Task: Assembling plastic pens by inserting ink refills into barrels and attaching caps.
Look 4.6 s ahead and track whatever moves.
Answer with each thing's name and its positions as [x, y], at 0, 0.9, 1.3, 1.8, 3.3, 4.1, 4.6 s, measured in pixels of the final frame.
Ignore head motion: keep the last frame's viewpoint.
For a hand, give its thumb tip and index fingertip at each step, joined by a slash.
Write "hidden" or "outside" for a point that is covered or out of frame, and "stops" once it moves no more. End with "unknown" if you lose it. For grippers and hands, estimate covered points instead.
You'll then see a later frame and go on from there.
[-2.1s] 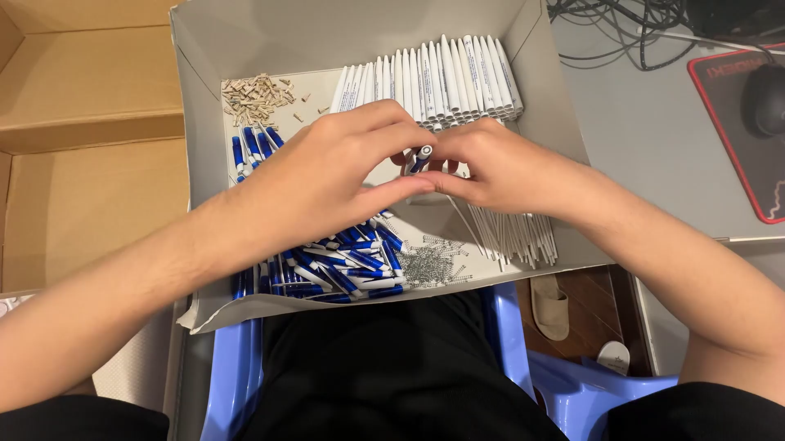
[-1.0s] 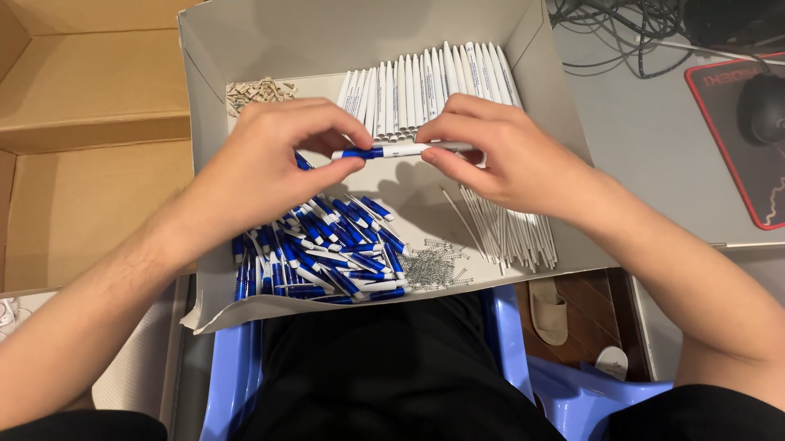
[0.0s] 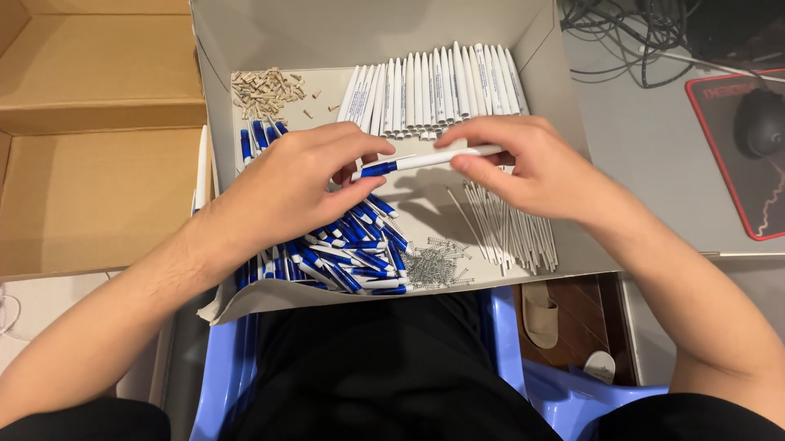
white pen with blue cap: [426, 160] [420, 159] [421, 163] [411, 165] [410, 172] [413, 175] [415, 180]
left hand: [380, 181]/[391, 153] [371, 167]/[364, 151] [373, 170]/[369, 152] [354, 182]/[351, 163] [355, 178]/[353, 169] [357, 185]/[353, 172] [360, 191]/[357, 176]
right hand: [454, 160]/[436, 149] [449, 179]/[435, 150] [459, 159]/[452, 168] [457, 168]/[447, 167] [458, 164]/[480, 199] [470, 178]/[461, 171] [465, 186]/[460, 178]

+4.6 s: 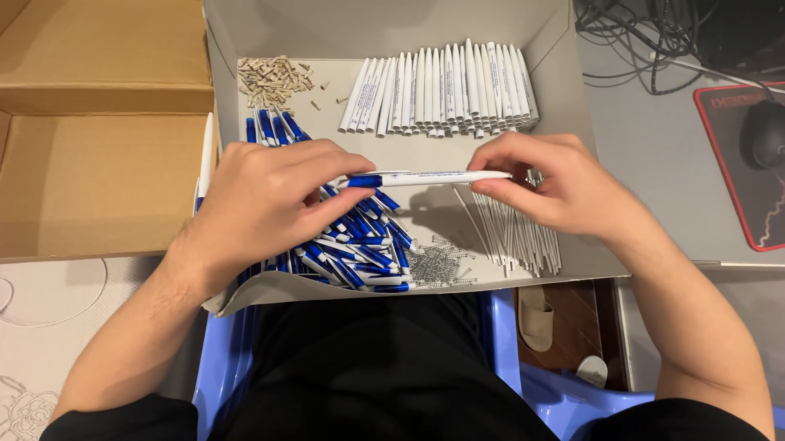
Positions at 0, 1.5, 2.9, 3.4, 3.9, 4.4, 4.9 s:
white pen with blue cap: [424, 179] [423, 191] [162, 183] [211, 194] [234, 178] stops
left hand: [369, 188]/[366, 172] [375, 198]/[370, 179] [135, 214]/[130, 233] [207, 220]/[174, 234] [192, 158]/[187, 168] [416, 212]/[400, 216] [432, 237]/[430, 237]
right hand: [476, 187]/[470, 179] [472, 202]/[470, 198] [469, 203]/[470, 210] [481, 229]/[488, 228] [479, 227]/[496, 224] [479, 233]/[497, 227] [480, 234]/[486, 228]

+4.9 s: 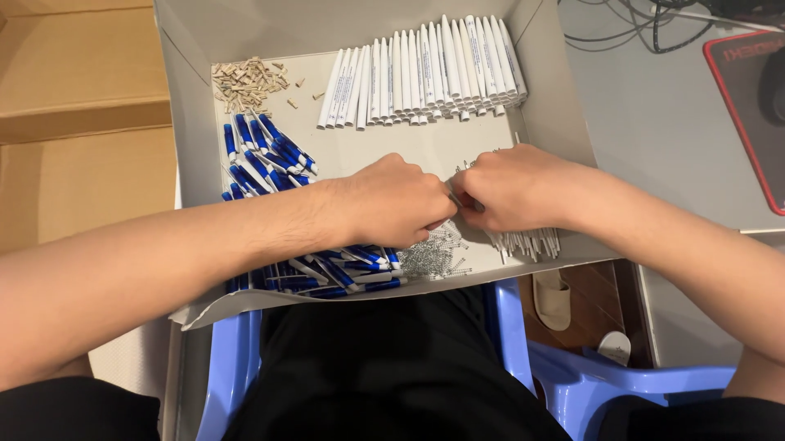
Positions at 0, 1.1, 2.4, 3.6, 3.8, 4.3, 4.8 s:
thin white ink refill: hidden [457, 144] [432, 142] [438, 143] [434, 144] [431, 137] [429, 129]
small metal spring: hidden [401, 161] [398, 143] [402, 144] [395, 146] [394, 124] [393, 94]
left hand: [420, 226]/[419, 226] [382, 148]/[393, 155] [379, 138]/[381, 155] [401, 192]/[414, 189] [387, 149]/[392, 119] [380, 105]/[387, 108] [381, 90]/[385, 88]
right hand: [469, 218]/[476, 211] [463, 171]/[484, 180] [412, 144]/[428, 167] [421, 144]/[426, 161] [422, 146]/[423, 162] [423, 160]/[402, 149] [427, 135]/[422, 152]

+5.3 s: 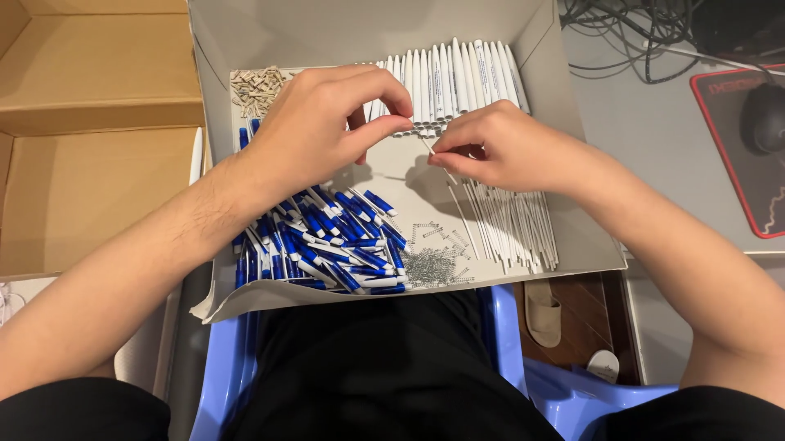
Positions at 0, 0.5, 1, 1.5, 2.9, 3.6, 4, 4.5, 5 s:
thin white ink refill: [438, 159] [436, 161] [434, 160] [433, 172] [434, 173] [430, 177] [429, 180] stops
small metal spring: [417, 130] [423, 141] [438, 143] [439, 159] [441, 159] [436, 162] hidden hidden hidden
white pen barrel: hidden hidden hidden hidden [337, 118] [429, 72] [441, 101] [438, 124] [427, 131]
left hand: [411, 120]/[403, 124] [416, 142]/[417, 139] [408, 140]/[418, 123] [375, 110]/[381, 118] [325, 123]/[336, 99] [426, 105]/[417, 93] [437, 131]/[432, 128] [429, 149]/[427, 145] [424, 155]/[426, 148]
right hand: [434, 165]/[439, 171] [432, 165]/[438, 171] [433, 171]/[435, 183] [434, 178]/[430, 185] [429, 176]/[422, 183] [427, 182]/[434, 195] [426, 184]/[438, 198] [423, 186]/[441, 201] [429, 184]/[428, 185]

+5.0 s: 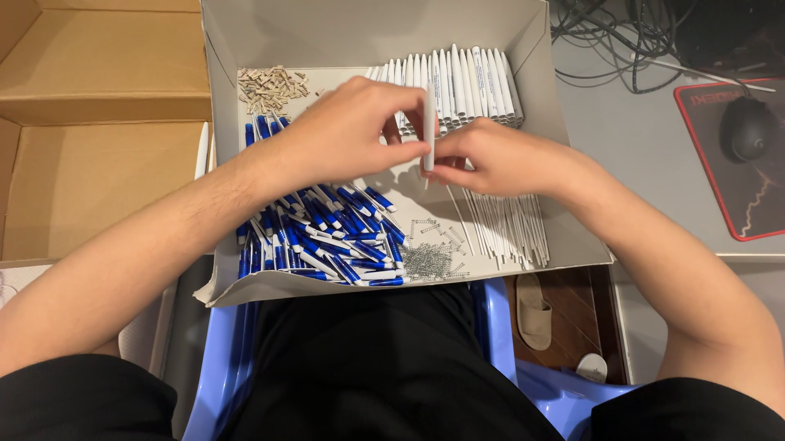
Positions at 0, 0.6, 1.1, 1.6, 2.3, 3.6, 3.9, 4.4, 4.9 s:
thin white ink refill: [427, 179] [449, 145] [472, 109] hidden hidden hidden hidden hidden hidden
white pen barrel: [428, 129] [392, 83] [421, 125] [415, 152] [411, 161] [413, 170] [412, 171] [410, 174] [417, 159]
left hand: [426, 150]/[428, 144] [411, 104]/[408, 92] [417, 142]/[414, 141] [410, 164]/[414, 160] [330, 99]/[305, 88] [434, 139]/[439, 142] [432, 144]/[435, 149] [428, 150]/[429, 154] [409, 138]/[396, 137]
right hand: [429, 179]/[427, 181] [444, 114]/[430, 115] [444, 121]/[432, 113] [437, 135]/[419, 130] [427, 160]/[413, 144] [426, 170]/[421, 170] [423, 173]/[421, 175] [424, 176]/[418, 172] [424, 152]/[425, 164]

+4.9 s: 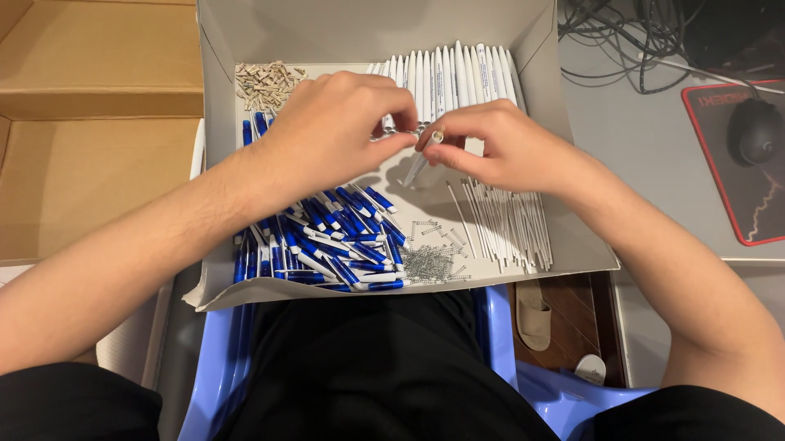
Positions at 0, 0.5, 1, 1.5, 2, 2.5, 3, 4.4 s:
white pen barrel: [421, 160] [447, 145] [454, 131] [466, 119] [457, 130] [455, 142] [455, 137] [443, 155]
small beige plunger: [437, 136] [444, 107] [452, 95] [444, 107] [429, 127] [431, 138] hidden hidden
blue pen cap with white clip: hidden [387, 202] [394, 166] [391, 98] [402, 124] [408, 134] [396, 139] [377, 160]
left hand: [413, 139]/[400, 137] [377, 204]/[387, 198] [394, 171]/[403, 175] [374, 107]/[376, 85] [386, 121]/[396, 112] [393, 136]/[400, 130] [391, 154]/[408, 130] [367, 177]/[390, 153]
right hand: [428, 154]/[429, 166] [437, 127]/[442, 142] [447, 114]/[437, 125] [445, 119]/[437, 128] [436, 137]/[433, 142] [436, 144]/[416, 146] [441, 146]/[439, 135] [432, 174]/[419, 147]

